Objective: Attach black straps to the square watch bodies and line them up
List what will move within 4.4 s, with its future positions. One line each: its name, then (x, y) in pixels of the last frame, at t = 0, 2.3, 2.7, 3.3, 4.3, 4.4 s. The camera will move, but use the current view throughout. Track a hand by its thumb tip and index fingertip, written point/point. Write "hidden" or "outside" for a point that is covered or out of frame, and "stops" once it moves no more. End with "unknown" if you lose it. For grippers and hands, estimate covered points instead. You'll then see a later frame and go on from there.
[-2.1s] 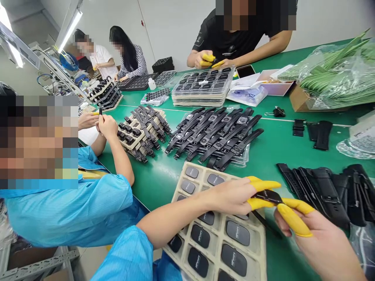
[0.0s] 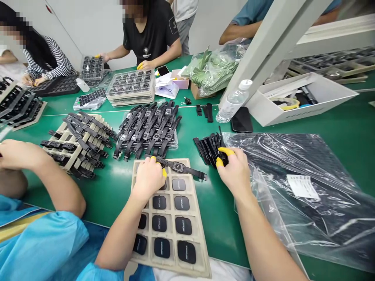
black watch strap with buckle: hidden hidden hidden (211, 181) (207, 183) (205, 187)

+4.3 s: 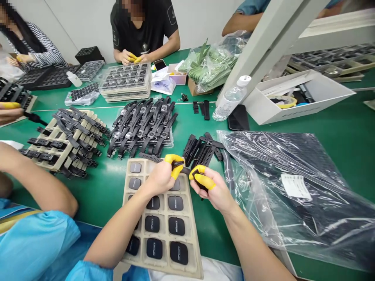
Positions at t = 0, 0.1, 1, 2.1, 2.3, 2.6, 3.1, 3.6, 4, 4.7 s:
black square watch body: (178, 164) (179, 165) (184, 172) (186, 174) (186, 172) (181, 171) (155, 150) (184, 171) stops
black perforated watch strap: (190, 172) (189, 172) (196, 182) (200, 185) (200, 184) (205, 191) (176, 174) hidden hidden hidden
black watch strap with buckle: (200, 183) (198, 187) (197, 188) hidden hidden hidden (197, 179) (190, 190) (189, 189) (191, 181)
left hand: (177, 168)/(182, 160) (176, 169)/(184, 161) (178, 174)/(193, 166) (187, 180)/(195, 167) (186, 178)/(194, 166) (189, 175)/(186, 171) (163, 149)/(159, 145) (174, 172)/(192, 161) (175, 173)/(194, 164) (177, 173)/(193, 160)

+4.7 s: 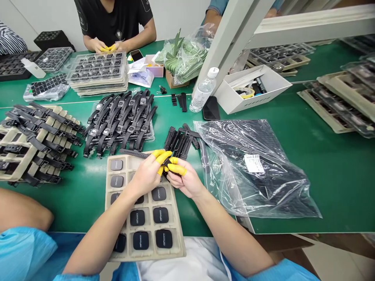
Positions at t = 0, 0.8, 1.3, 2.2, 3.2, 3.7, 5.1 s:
black square watch body: (166, 162) (166, 162) (162, 161) (135, 160) stops
black square watch body: (117, 165) (117, 165) (117, 165) hidden hidden (113, 164) (160, 161)
black watch strap with buckle: (172, 172) (171, 172) (173, 166) (152, 161) (150, 160) (150, 160) hidden
left hand: (158, 166)/(172, 152) (163, 168)/(172, 156) (162, 169)/(170, 152) (116, 161)/(125, 162) (109, 166)/(111, 165) (108, 164)/(111, 163) (157, 166)/(167, 156)
right hand: (168, 165)/(170, 168) (167, 165)/(171, 167) (169, 163)/(170, 166) (176, 152)/(176, 153) (187, 155)/(187, 149) (184, 155)/(180, 146) (163, 169)/(163, 169)

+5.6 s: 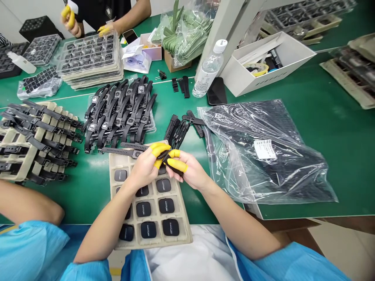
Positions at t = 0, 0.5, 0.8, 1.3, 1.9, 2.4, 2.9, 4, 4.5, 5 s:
black square watch body: (163, 155) (165, 153) (164, 155) (165, 154) (157, 152) (114, 139) (148, 145) (164, 155) stops
black perforated watch strap: (175, 168) (175, 164) (175, 162) (176, 162) (183, 170) (140, 150) (165, 168) hidden hidden hidden
black watch strap with buckle: (178, 172) hidden hidden hidden (187, 177) (178, 166) (180, 159) (176, 165) stops
left hand: (159, 158)/(172, 147) (164, 161)/(172, 144) (163, 160)/(170, 148) (162, 161)/(170, 150) (162, 155)/(161, 151) (120, 133)/(118, 135) (157, 147)/(153, 139) (160, 157)/(173, 145) stops
right hand: (167, 159)/(169, 161) (169, 153)/(173, 153) (168, 154)/(173, 153) (167, 155)/(172, 153) (172, 152)/(169, 156) (168, 158)/(167, 164) (175, 146)/(178, 167) (167, 159)/(168, 160) (167, 160)/(170, 162) (168, 157)/(171, 161)

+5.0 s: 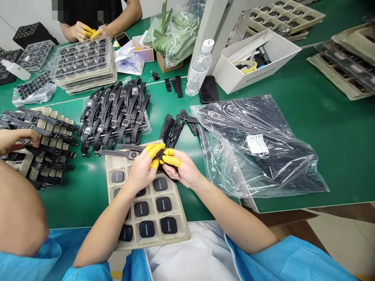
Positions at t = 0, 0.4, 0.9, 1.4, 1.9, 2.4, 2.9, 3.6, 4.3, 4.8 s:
black square watch body: (159, 155) (158, 155) (159, 156) (161, 159) (161, 160) (159, 156) (134, 155) (113, 165) (114, 160) (113, 164)
black perforated watch strap: hidden hidden hidden hidden hidden hidden (109, 155) (100, 157) (93, 160) (97, 163)
black watch strap with buckle: (170, 166) (169, 171) (169, 170) (170, 167) (169, 169) (169, 167) (153, 158) (130, 174) (131, 163) (128, 164)
pair of black watch straps: hidden hidden hidden hidden hidden hidden hidden hidden (186, 137) (194, 131)
left hand: (155, 158)/(166, 145) (154, 159)/(164, 146) (154, 160)/(165, 147) (160, 164)/(166, 149) (160, 166)/(166, 152) (159, 165)/(166, 150) (105, 165)/(116, 161) (101, 167)/(109, 166) (104, 157)/(103, 157) (154, 173)/(154, 173)
right hand: (162, 157)/(166, 160) (163, 156)/(167, 159) (162, 157)/(167, 162) (161, 157)/(167, 163) (161, 158)/(167, 162) (163, 156)/(165, 161) (154, 169)/(154, 166) (175, 144)/(173, 138) (181, 141)/(184, 140) (194, 130)/(197, 131)

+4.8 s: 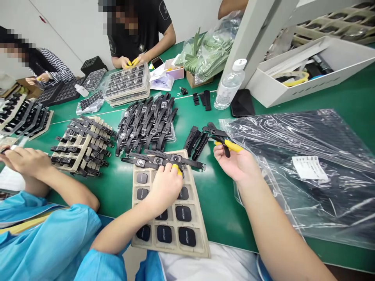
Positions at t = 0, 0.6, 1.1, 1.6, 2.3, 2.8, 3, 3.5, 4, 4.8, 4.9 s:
black square watch body: (178, 172) (177, 155) (184, 161) (185, 163) (186, 163) (184, 164) (184, 162) (183, 161) stops
pair of black watch straps: (223, 143) (203, 155) (191, 173) (193, 175) (195, 174) (195, 175) (196, 175) (195, 169) (193, 167) (195, 168) (198, 172)
left hand: (176, 179)/(176, 179) (180, 157)/(178, 152) (180, 166)/(191, 155) (180, 166)/(192, 156) (184, 168)/(192, 155) (183, 168)/(191, 159) (183, 167)/(191, 158) (183, 165)/(188, 155) (180, 164)/(187, 156) (186, 163)/(185, 156) (185, 162)/(185, 156)
right hand: (223, 142)/(226, 143) (201, 156)/(199, 155) (186, 168)/(187, 173) (186, 167)/(190, 175) (188, 163)/(194, 173) (186, 163)/(191, 172) (186, 162)/(191, 171) (187, 164)/(190, 167) (184, 164)/(184, 167) (189, 160)/(190, 165) (189, 160)/(192, 168)

